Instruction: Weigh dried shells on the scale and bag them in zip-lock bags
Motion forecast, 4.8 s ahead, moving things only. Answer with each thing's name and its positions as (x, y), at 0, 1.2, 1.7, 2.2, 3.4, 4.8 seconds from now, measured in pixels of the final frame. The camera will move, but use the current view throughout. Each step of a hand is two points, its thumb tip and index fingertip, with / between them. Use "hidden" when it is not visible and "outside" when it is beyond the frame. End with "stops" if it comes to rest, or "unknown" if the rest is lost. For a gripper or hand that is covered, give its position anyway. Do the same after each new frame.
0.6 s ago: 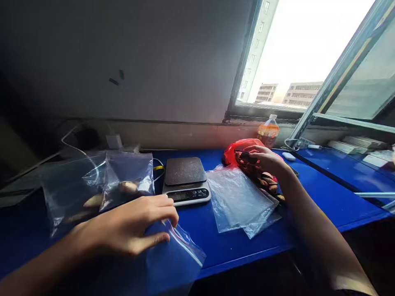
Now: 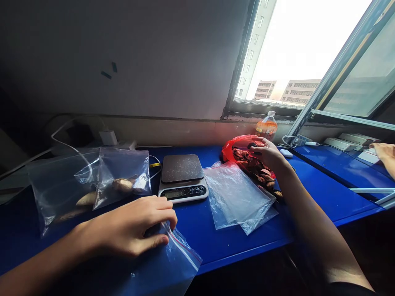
clear zip-lock bag with red seal: (165, 265) (156, 276) (156, 271) (157, 273) (159, 271) (161, 272)
brown dried shell piece: hidden hidden hidden hidden (245, 148) (202, 169)
left hand: (164, 238)/(171, 236) (154, 238)/(157, 242) (156, 236)/(161, 240) (156, 235)/(163, 239) (156, 236)/(165, 238) (161, 233)/(163, 237)
right hand: (250, 150)/(251, 140) (184, 170)/(172, 165) (240, 164)/(240, 161) (244, 154)/(248, 156) (243, 147)/(239, 147) (209, 166)/(208, 167)

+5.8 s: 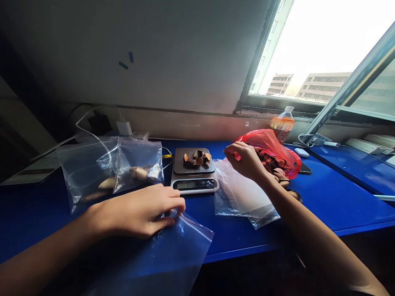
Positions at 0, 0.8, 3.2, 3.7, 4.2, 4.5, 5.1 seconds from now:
clear zip-lock bag with red seal: (173, 255) (172, 255) hidden (191, 262) (186, 272) (184, 279) (184, 266)
dark dried shell piece: hidden hidden hidden hidden (254, 140) (231, 155) (207, 161)
right hand: (227, 153)/(224, 155) (212, 162)/(210, 158) (261, 148)/(257, 144) unknown

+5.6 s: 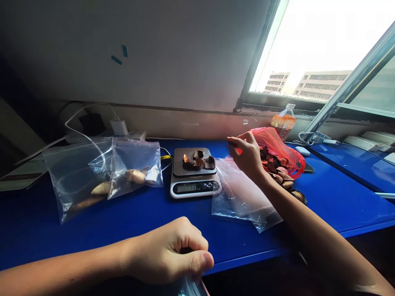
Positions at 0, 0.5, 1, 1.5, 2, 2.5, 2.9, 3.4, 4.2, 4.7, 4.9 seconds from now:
clear zip-lock bag with red seal: (190, 288) (192, 291) (192, 291) (191, 286) (192, 288) (192, 287) (190, 294) outside (160, 289) (137, 287) (147, 260)
left hand: (219, 262)/(186, 280) (218, 264)/(184, 281) (219, 264)/(184, 277) (220, 263)/(184, 278) (221, 263)/(185, 284) (220, 265)/(186, 283) (220, 267)/(188, 282) (220, 278)/(190, 295) (190, 230)/(177, 230) (189, 262)/(189, 251) outside/(211, 211)
right hand: (230, 145)/(226, 140) (245, 138)/(240, 135) (270, 134)/(265, 134) (229, 170)/(225, 158) (243, 171)/(235, 156) (264, 152)/(260, 152) (218, 158)/(216, 154) (210, 166)/(205, 165) (207, 207)/(205, 212) outside (185, 290)/(166, 284)

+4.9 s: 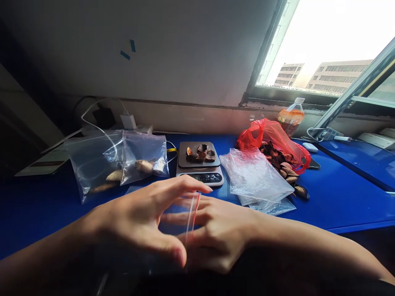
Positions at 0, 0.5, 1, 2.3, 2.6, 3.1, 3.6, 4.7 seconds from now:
clear zip-lock bag with red seal: (154, 234) (168, 199) (167, 193) (169, 185) (170, 181) (166, 201) (178, 209) (152, 213)
reddish-brown dried shell pieces: (194, 155) (194, 155) (194, 155) hidden hidden (154, 224) (173, 238) (143, 242)
left hand: (187, 269)/(212, 197) (190, 221)/(200, 164) (189, 211)/(192, 153) (193, 203)/(187, 152) (194, 193)/(181, 147) (175, 157)/(171, 149) (174, 161)/(172, 149) (161, 152)/(140, 149)
right hand: (187, 261)/(171, 256) (208, 163)/(207, 163) (219, 153)/(217, 158) (197, 195)/(178, 193) (191, 187)/(188, 189) (209, 171)/(209, 168) (208, 170)/(205, 156) (193, 170)/(194, 164)

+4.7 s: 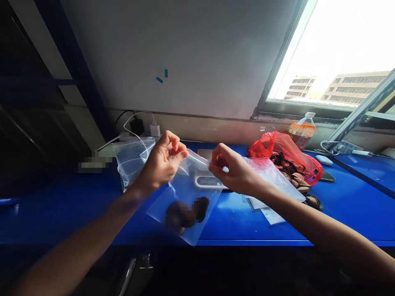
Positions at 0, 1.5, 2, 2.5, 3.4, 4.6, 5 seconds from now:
clear zip-lock bag with red seal: (186, 197) (156, 176) stops
reddish-brown dried shell pieces: (179, 219) (141, 193) (141, 197) (141, 197) hidden hidden hidden
pale tan dried shell pieces: hidden hidden (288, 151) (277, 149) (218, 158) stops
dark rounded dried shell: hidden hidden hidden hidden hidden (261, 145) (242, 147)
left hand: (191, 153)/(177, 150) (154, 138)/(156, 127) (157, 140)/(161, 133) (162, 142)/(166, 138) (186, 159)/(188, 159) stops
right hand: (214, 169)/(216, 164) (283, 138)/(285, 138) (287, 141)/(291, 142) (272, 138)/(272, 137) (220, 136)/(217, 140) (261, 140)/(257, 144) (239, 145)/(241, 146)

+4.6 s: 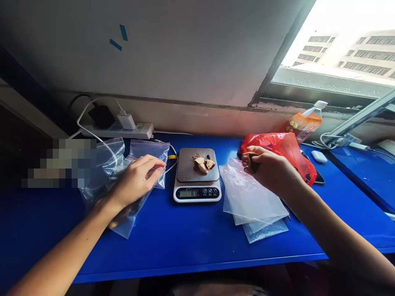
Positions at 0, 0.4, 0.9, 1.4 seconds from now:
dark rounded dried shell: (252, 162) (229, 164) (219, 148) (212, 155)
right hand: (253, 157)/(248, 159) (225, 164)/(228, 160) (222, 156)/(219, 145) (221, 163)/(213, 146)

